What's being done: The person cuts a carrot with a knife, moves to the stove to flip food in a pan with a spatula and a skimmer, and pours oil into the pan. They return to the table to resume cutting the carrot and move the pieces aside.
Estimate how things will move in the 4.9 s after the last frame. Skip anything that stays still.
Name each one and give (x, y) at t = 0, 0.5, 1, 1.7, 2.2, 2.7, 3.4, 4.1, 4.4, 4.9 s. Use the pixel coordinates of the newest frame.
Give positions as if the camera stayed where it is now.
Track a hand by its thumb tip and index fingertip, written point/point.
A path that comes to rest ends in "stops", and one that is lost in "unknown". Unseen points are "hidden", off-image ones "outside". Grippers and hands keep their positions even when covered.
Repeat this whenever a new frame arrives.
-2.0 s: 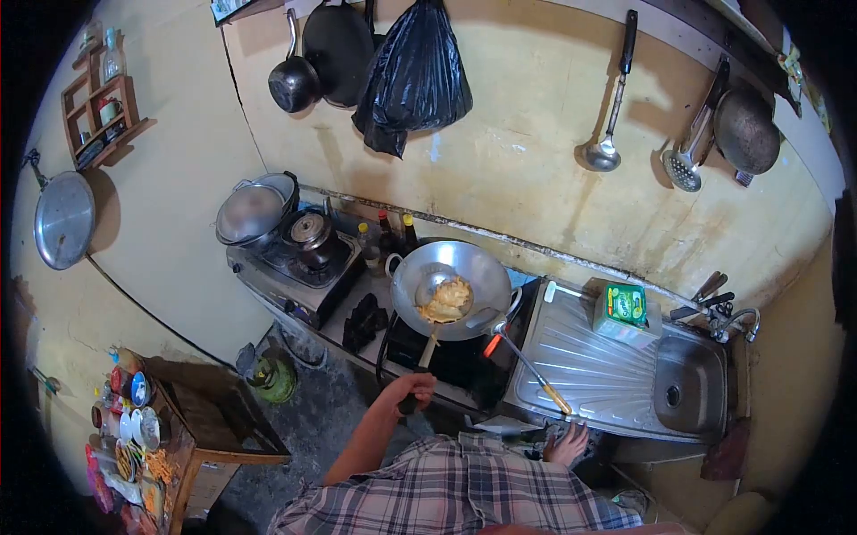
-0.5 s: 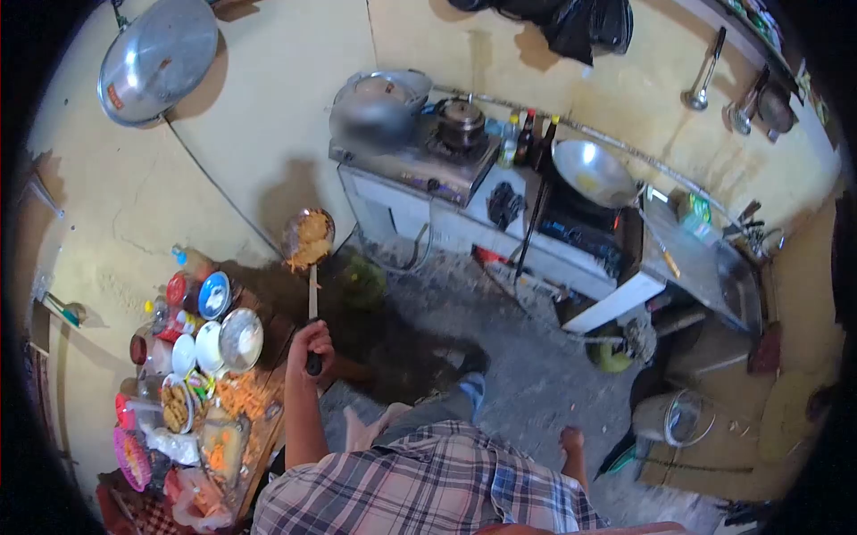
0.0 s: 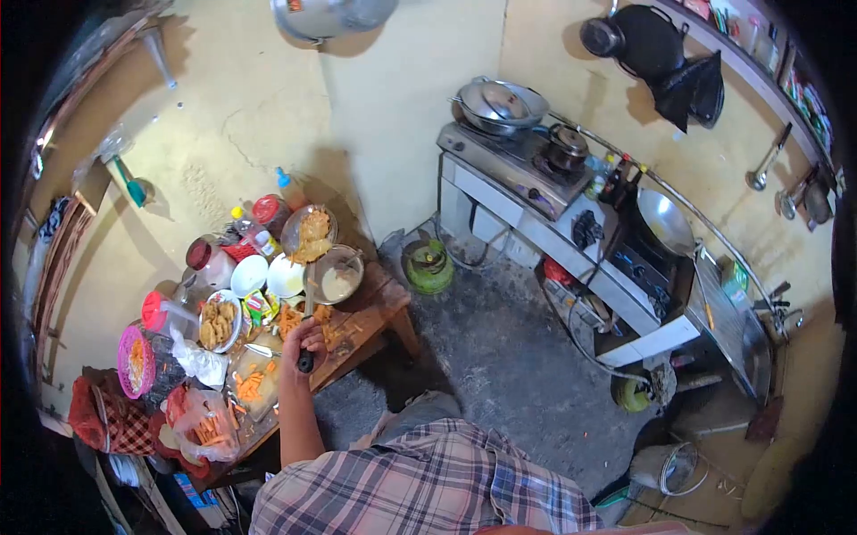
black-handled metal skimmer with fritters: (309, 259) (277, 288) (289, 288) (288, 288) (287, 274) stops
clear plastic cooking oil bottle: (260, 238) (260, 238) (260, 238) (260, 238) (260, 238) (260, 234) (317, 192) (577, 428) (589, 429) (612, 334)
yellow bottle cap: (237, 213) (237, 213) (237, 213) (237, 213) (237, 213) (243, 208) (284, 170) (613, 421) (622, 413) (624, 292)
left hand: (308, 318)/(304, 326) (266, 335)/(261, 344) (272, 341)/(270, 348) (268, 343)/(271, 350) (242, 265)/(216, 250) (252, 212)/(242, 207) (295, 180)/(286, 162) (599, 435)/(620, 417) (607, 425)/(624, 408) (616, 304)/(626, 295)
right hand: (545, 458)/(545, 457) (493, 406)/(494, 400) (442, 402)/(447, 400) (435, 402)/(442, 402) (458, 424)/(464, 419) (468, 469)/(473, 471) (496, 459)/(502, 459) (567, 450)/(605, 423) (579, 436)/(608, 417) (613, 338)/(632, 316)

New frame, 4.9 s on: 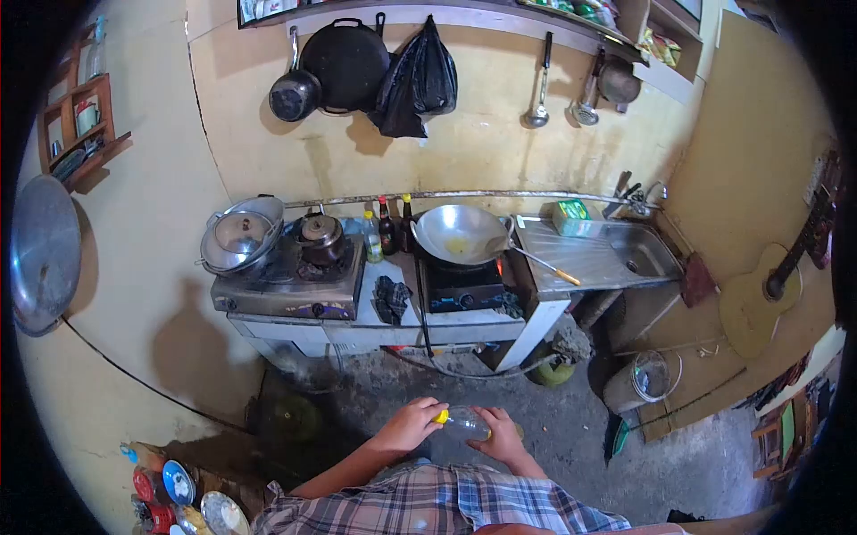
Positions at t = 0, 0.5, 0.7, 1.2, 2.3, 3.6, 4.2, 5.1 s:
clear plastic cooking oil bottle: (470, 424) (447, 356) (446, 328) (470, 285) (511, 264) hidden (499, 255) (404, 315)
yellow bottle cap: (441, 416) (418, 337) (423, 312) (449, 263) (371, 303) (355, 320) (355, 326) (365, 301)
left hand: (443, 427)/(447, 408) (419, 349)/(423, 331) (421, 328)/(421, 309) (455, 271)/(441, 269) (358, 305)/(375, 316) (341, 322)/(360, 332) (341, 329)/(360, 338) (373, 314)/(360, 309)
right hand: (471, 440)/(474, 408) (450, 368)/(450, 336) (454, 342)/(448, 309) (479, 293)/(473, 264) (510, 269)/(509, 247) unknown

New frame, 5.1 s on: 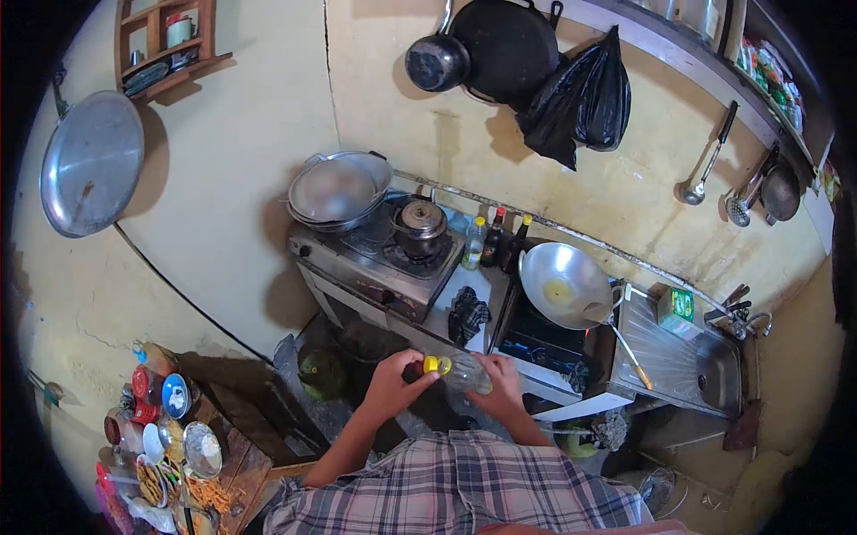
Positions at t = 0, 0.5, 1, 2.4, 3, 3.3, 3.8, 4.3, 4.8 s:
clear plastic cooking oil bottle: (469, 373) (428, 428) (441, 524) outside (172, 515) (125, 442) (138, 409) stops
yellow bottle cap: (431, 364) (392, 416) (406, 521) hidden (152, 502) (112, 421) (126, 394) (116, 401) (116, 401)
left hand: (434, 375)/(423, 362) (394, 422)/(393, 403) (412, 514)/(410, 499) unknown
right hand: (471, 390)/(476, 356) (431, 441)/(441, 409) (443, 532)/(455, 510) outside (176, 521)/(166, 499) (126, 446)/(122, 424) (139, 419)/(136, 394) (130, 448)/(128, 431) (206, 530)/(205, 520)

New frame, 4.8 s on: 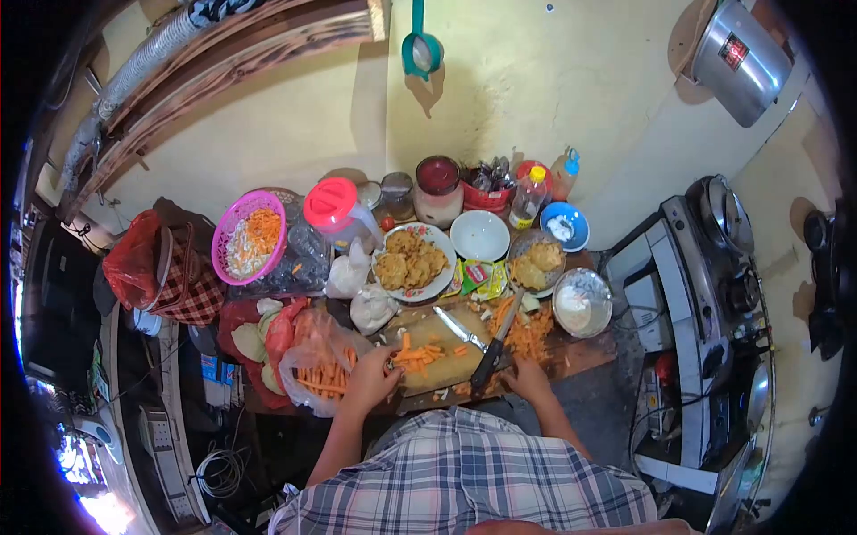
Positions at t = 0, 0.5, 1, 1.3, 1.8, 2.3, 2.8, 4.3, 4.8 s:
kitchen knife: (463, 333) (470, 338) (490, 367) (465, 367) (477, 362) (469, 364) stops
left hand: (400, 369)/(396, 350) (417, 389)/(417, 375) (454, 365)/(454, 362) (440, 355)/(443, 350) (458, 356)/(458, 353) (456, 372)/(462, 362) stops
right hand: (503, 381)/(509, 368) (482, 361)/(487, 349) (493, 390)/(497, 386) (474, 390)/(479, 388) (483, 387)/(489, 384) (473, 388)/(481, 383) (472, 387)/(475, 390) (472, 393)/(477, 392) (474, 385)/(479, 387)

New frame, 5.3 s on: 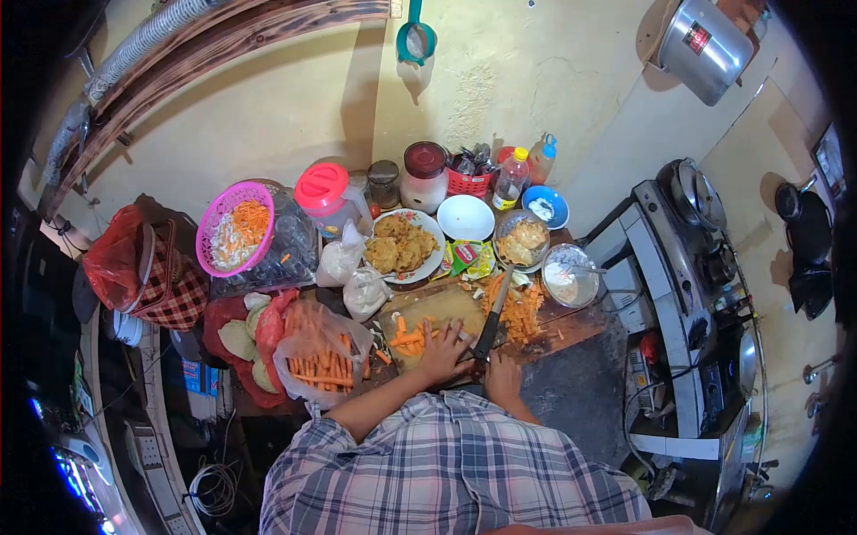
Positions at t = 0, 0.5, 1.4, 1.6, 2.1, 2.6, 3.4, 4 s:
peeled carrot piece: hidden (434, 334) (453, 345) (452, 342) (449, 345) (450, 346) hidden hidden
left hand: (474, 363)/(474, 334) (428, 323)/(430, 312) (452, 352)/(454, 346) (450, 356)/(456, 345) (450, 359)/(455, 345) (450, 360)/(453, 345) (424, 341)/(427, 331) (432, 338)/(431, 334)
right hand: (490, 366)/(493, 354) (479, 373)/(485, 370) (478, 371)/(482, 369) (479, 370)/(485, 368) (475, 367)/(479, 371) (472, 368)/(478, 367) (477, 376)/(480, 371) (484, 367)/(489, 356)

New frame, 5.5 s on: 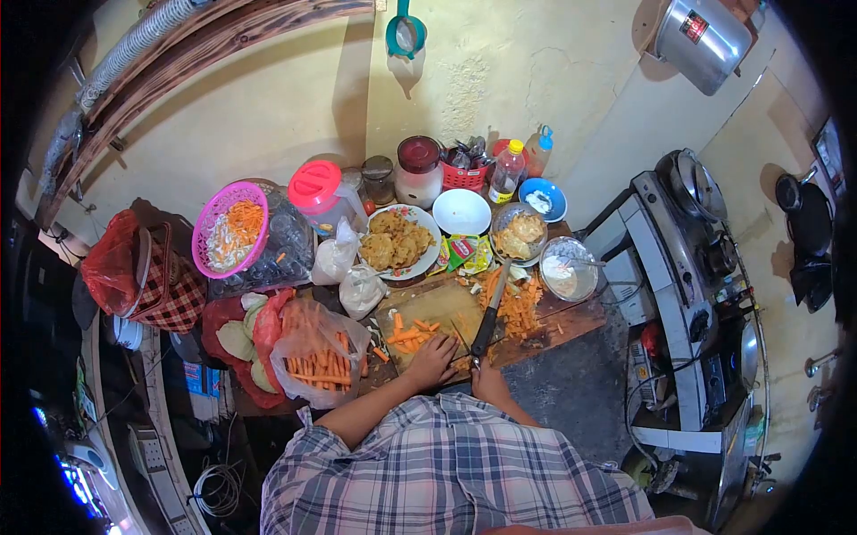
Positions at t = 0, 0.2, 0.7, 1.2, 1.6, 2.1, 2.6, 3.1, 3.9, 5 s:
peeled carrot piece: (455, 345) (455, 345) (457, 345) (455, 345) (457, 346) (456, 344) (465, 325) stops
left hand: (454, 370)/(457, 341) (455, 370)/(457, 342) (452, 370)/(456, 342) (452, 369)/(457, 342) (453, 368)/(457, 342) (455, 371)/(456, 344) (439, 329)/(438, 322) (445, 341)/(447, 334) stops

